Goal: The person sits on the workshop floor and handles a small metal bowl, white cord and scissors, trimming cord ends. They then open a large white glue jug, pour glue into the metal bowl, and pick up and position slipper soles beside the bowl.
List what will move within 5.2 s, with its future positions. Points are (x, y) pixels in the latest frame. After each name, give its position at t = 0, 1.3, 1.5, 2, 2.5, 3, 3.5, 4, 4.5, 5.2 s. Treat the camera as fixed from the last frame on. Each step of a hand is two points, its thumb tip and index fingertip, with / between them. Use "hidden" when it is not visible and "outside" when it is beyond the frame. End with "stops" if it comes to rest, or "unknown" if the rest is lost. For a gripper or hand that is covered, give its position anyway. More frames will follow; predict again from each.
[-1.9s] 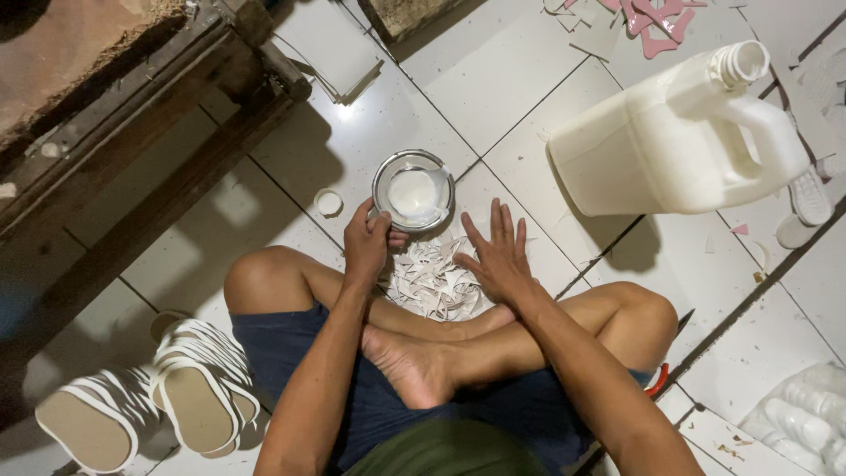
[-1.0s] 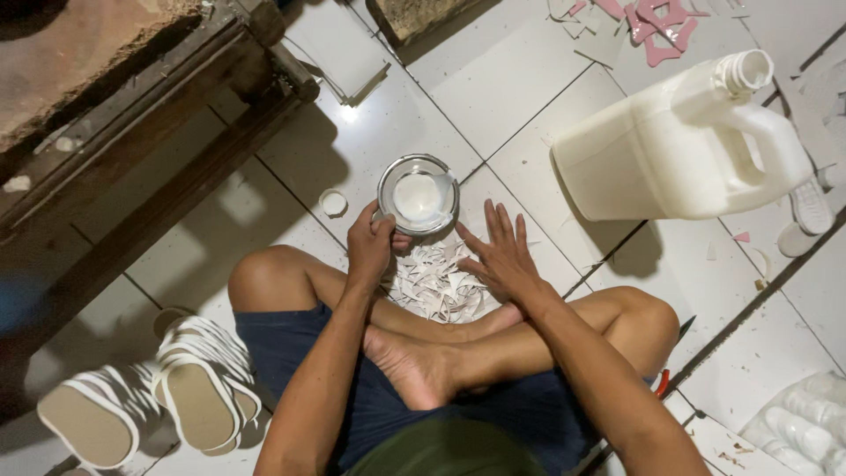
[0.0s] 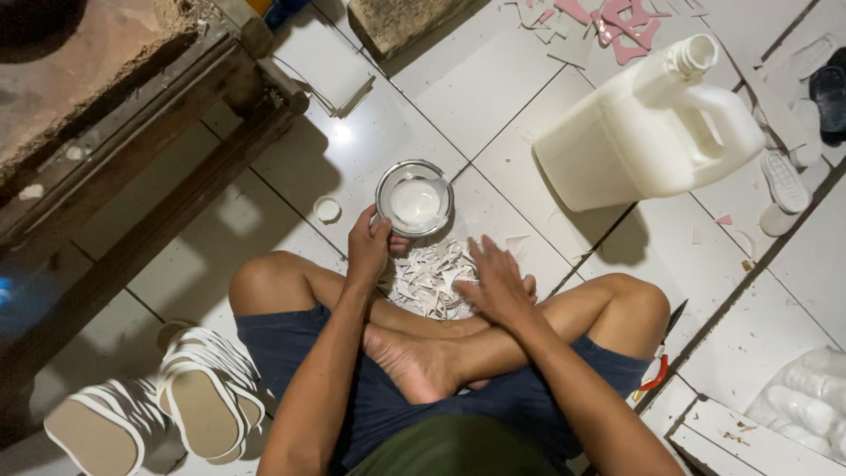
small metal bowl of glue: (415, 200) (410, 229) (416, 230) (417, 221) (402, 208) (416, 223) (414, 221) (379, 227) (403, 236) (436, 233)
worn wooden block: (407, 22) (407, 22) (407, 22) (407, 22) (407, 22) outside (452, 45) (451, 176) (473, 252) (462, 246)
left hand: (391, 212)/(388, 193) (363, 247)/(364, 229) (369, 248)/(367, 230) (376, 238)/(375, 222) (371, 234)/(365, 218) (389, 252)/(385, 237) (387, 252)/(383, 236) (347, 261)/(343, 243) (363, 258)/(361, 239) (395, 248)/(392, 228)
right hand: (457, 285)/(472, 238) (473, 218)/(436, 217) (471, 223)/(449, 212) (450, 255)/(450, 224) (444, 220)/(458, 180) (421, 39)/outside (437, 108)/(414, 16) (413, 212)/(415, 141) (434, 263)/(444, 194) (694, 145)/(794, 106)

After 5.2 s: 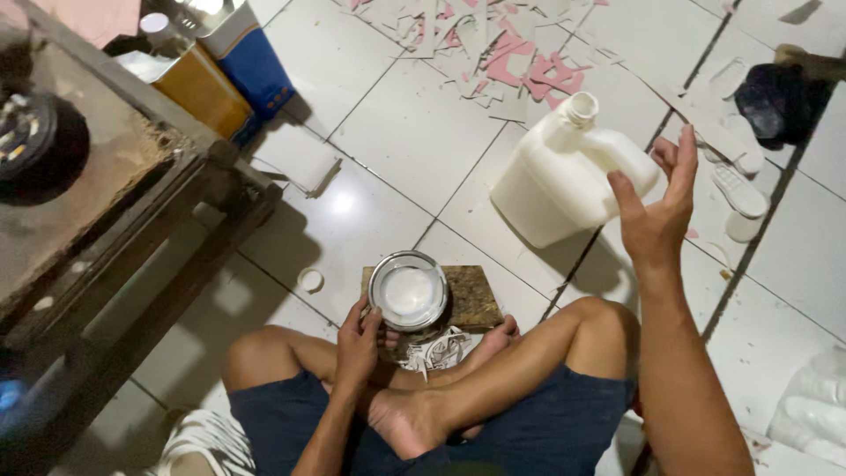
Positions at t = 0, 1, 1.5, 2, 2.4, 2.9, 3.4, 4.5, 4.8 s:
large white glue jug: (571, 175) (474, 99) (407, 77) (352, 59) (349, 40) stops
white jug cap: (311, 280) (311, 280) (311, 280) (311, 280) (311, 280) (311, 280) (349, 275) outside hidden
left hand: (378, 310)/(375, 291) (281, 340)/(265, 318) (281, 334)/(269, 323) (281, 328)/(269, 323) (276, 322)/(266, 319) (310, 319)/(292, 299) (360, 286)/(344, 256) (325, 287)/(326, 275) (327, 277)/(334, 278)
right hand: (617, 181)/(686, 139) (505, 72)/(542, 24) unknown

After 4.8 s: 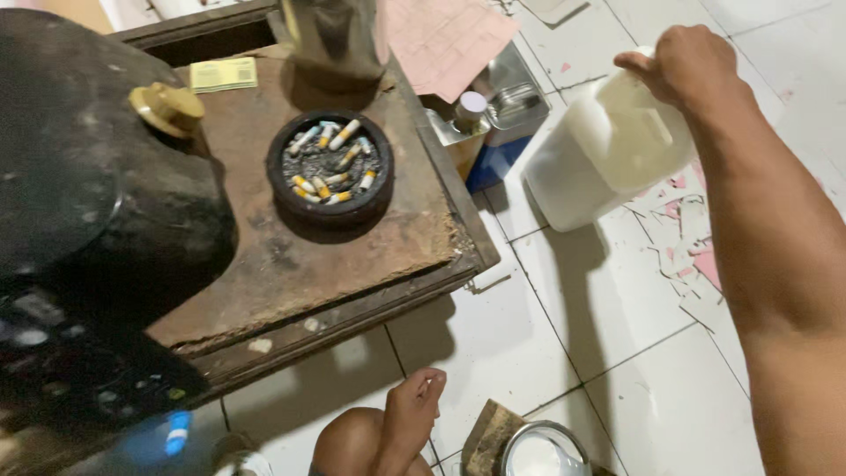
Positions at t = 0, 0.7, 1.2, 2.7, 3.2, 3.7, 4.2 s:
left hand: (443, 378)/(445, 379) (446, 378)/(434, 349) outside/(348, 418) outside outside outside outside
right hand: (615, 63)/(663, 69) (445, 470)/(441, 440) outside outside/(280, 475) outside/(298, 453) outside outside

